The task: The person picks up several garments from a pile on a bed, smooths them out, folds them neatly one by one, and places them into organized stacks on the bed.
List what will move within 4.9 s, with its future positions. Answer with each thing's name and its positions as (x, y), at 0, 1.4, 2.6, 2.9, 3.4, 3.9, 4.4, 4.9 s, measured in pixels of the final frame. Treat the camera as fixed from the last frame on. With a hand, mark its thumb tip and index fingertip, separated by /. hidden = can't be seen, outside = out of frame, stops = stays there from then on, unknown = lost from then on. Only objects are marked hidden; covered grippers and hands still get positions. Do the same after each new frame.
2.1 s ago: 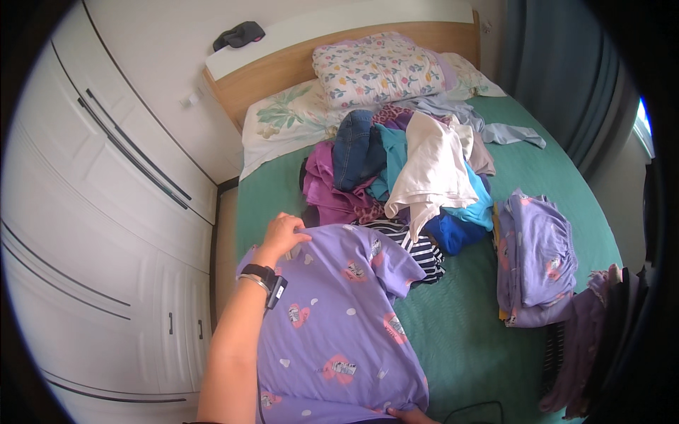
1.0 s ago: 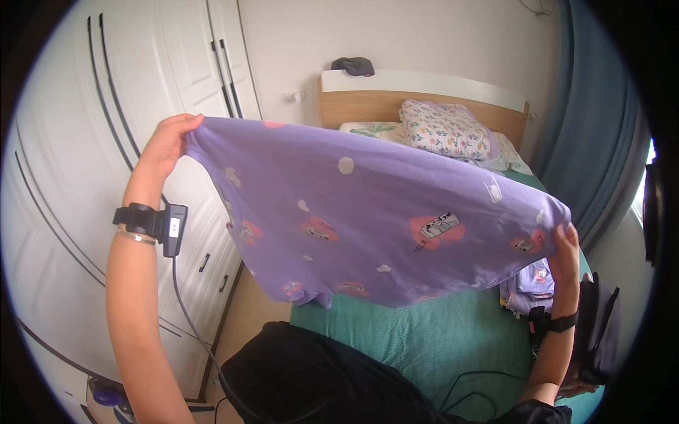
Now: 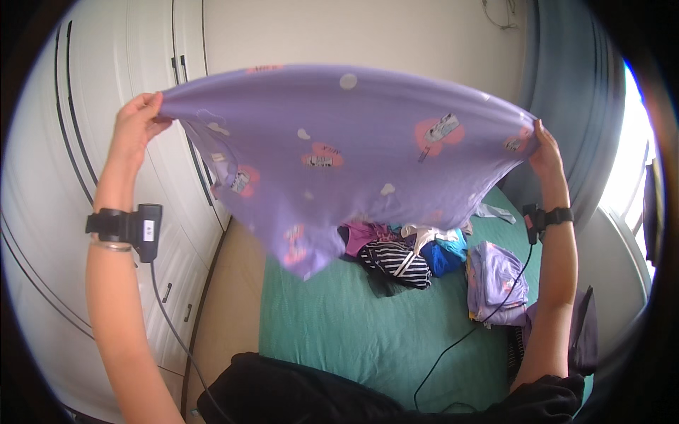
purple printed T-shirt: (345, 154) (352, 298) (340, 291) (341, 296) (348, 301) (352, 302) (332, 298) (323, 289)
left hand: (160, 98)/(166, 102) (272, 312)/(273, 303) (295, 292)/(290, 281) (322, 342)/(327, 320) (265, 339)/(256, 329) (260, 341)/(254, 339) (261, 339)/(258, 338) (275, 295)/(273, 289)
right hand: (538, 125)/(529, 125) (431, 313)/(431, 311) (426, 305)/(427, 296) (377, 345)/(372, 324) (447, 329)/(453, 319) (443, 332)/(448, 328) (371, 296)/(369, 292) (326, 289)/(329, 290)

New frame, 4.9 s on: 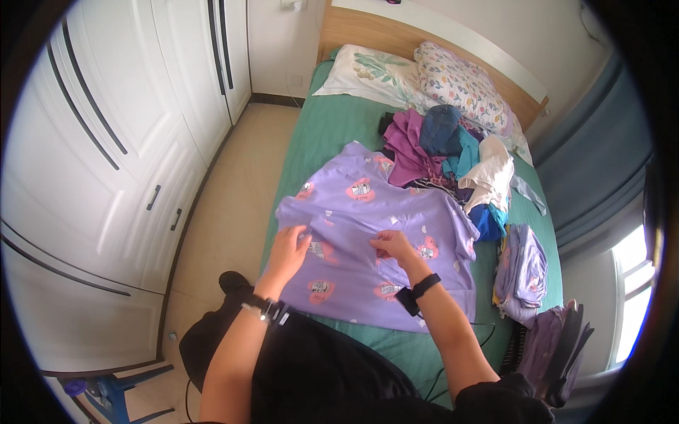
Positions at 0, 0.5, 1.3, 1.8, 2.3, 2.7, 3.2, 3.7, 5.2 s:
purple printed T-shirt: (371, 242) (375, 240) (375, 258) (388, 249) (392, 236) (392, 230) (387, 225) (397, 230) (387, 283)
left hand: (305, 238)/(303, 230) (316, 225)/(313, 219) (291, 298)/(289, 278) (337, 298)/(340, 271) (334, 278)/(340, 255) (337, 168)/(334, 156) (350, 133)/(348, 131) (345, 131)/(345, 129) (279, 309)/(282, 309)
right hand: (371, 241)/(373, 241) (379, 244)/(378, 238) (366, 325)/(356, 306) (405, 298)/(409, 274) (466, 214)/(467, 208) (460, 206)/(460, 207) (456, 207)/(453, 206) (456, 211)/(454, 210) (478, 305)/(476, 296)

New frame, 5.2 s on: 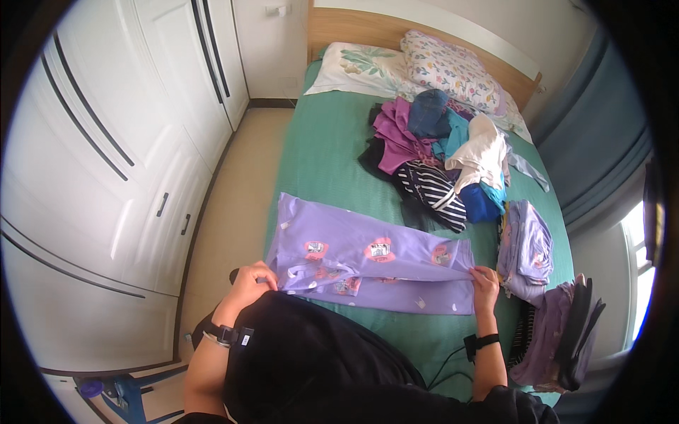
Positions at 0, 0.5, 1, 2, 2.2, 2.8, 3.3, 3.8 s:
left hand: (272, 288)/(274, 287) (272, 218)/(274, 207) (290, 186)/(288, 190) (322, 263)/(329, 240) (305, 265)/(306, 251) (293, 300)/(290, 290) (303, 222)/(299, 212) (297, 242)/(292, 226)
right hand: (474, 282)/(471, 273) (472, 255)/(470, 249) (461, 232)/(465, 236) (458, 263)/(470, 249) (468, 271)/(482, 257) (346, 285)/(349, 275) (357, 247)/(360, 243) (372, 241)/(377, 228)

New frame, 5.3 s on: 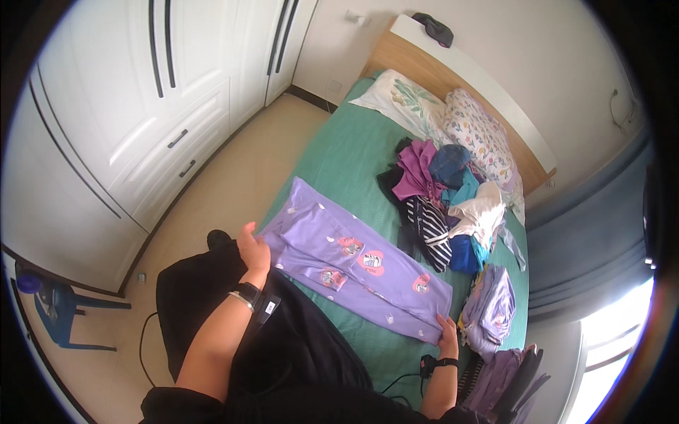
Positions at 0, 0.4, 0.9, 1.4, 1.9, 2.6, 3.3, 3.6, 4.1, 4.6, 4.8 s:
purple printed T-shirt: (359, 265) (362, 264) (324, 240) (318, 239) (317, 235) (327, 234) (323, 237) (321, 239) (314, 236) (322, 238) (330, 238)
left hand: (259, 238)/(253, 225) (255, 237)/(249, 228) (261, 230)/(263, 226) (274, 241)/(268, 224) (291, 247)/(299, 230) (343, 306)/(370, 287) unknown
right hand: (439, 312)/(437, 310) (460, 303)/(457, 298) (339, 230)/(352, 211) (338, 261)/(344, 239) (352, 239)/(359, 220) (385, 228)/(387, 232) (387, 235)/(387, 230) (388, 229)/(388, 228) (334, 252)/(324, 229) (303, 231)/(298, 205) (331, 206)/(339, 183)

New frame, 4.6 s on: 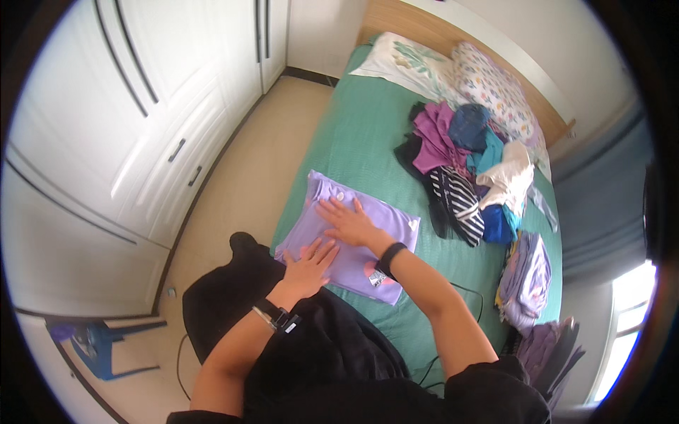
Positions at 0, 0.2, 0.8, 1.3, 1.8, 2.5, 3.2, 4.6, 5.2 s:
purple printed T-shirt: (350, 240) (360, 238) (363, 239) (384, 242) (437, 239) (396, 251) (399, 254) (427, 257) (529, 283)
left hand: (330, 282)/(340, 253) (333, 286)/(342, 251) (339, 267)/(339, 240) (330, 230)/(331, 235) (364, 192)/(391, 203) (347, 278)/(341, 256) (354, 283)/(346, 267) (360, 265)/(366, 262) (330, 257)/(335, 255)
right hand: (328, 233)/(320, 206) (357, 202)/(362, 174) (412, 256)/(404, 259) (412, 239)/(411, 225) (427, 313)/(404, 288) (413, 264)/(430, 245) (439, 275)/(436, 277) (428, 278)/(432, 266) (553, 279)/(550, 270)

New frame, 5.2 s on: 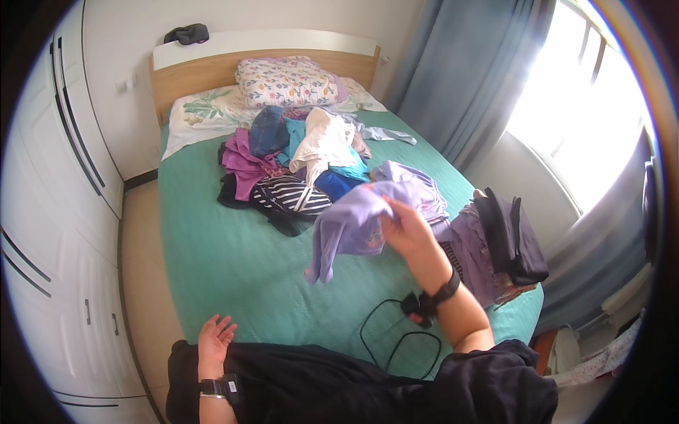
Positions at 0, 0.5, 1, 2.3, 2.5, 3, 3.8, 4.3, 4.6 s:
purple printed T-shirt: (355, 223) (424, 135) (416, 193) (411, 192) (435, 197) (412, 193) (407, 199) stops
right hand: (390, 194)/(379, 190) (447, 155)/(445, 152) (436, 206)/(432, 204) (425, 189)/(430, 182) (417, 208)/(419, 202) (417, 202)/(427, 192) (381, 197)/(386, 193) (306, 176)/(312, 180) (292, 164)/(292, 161)

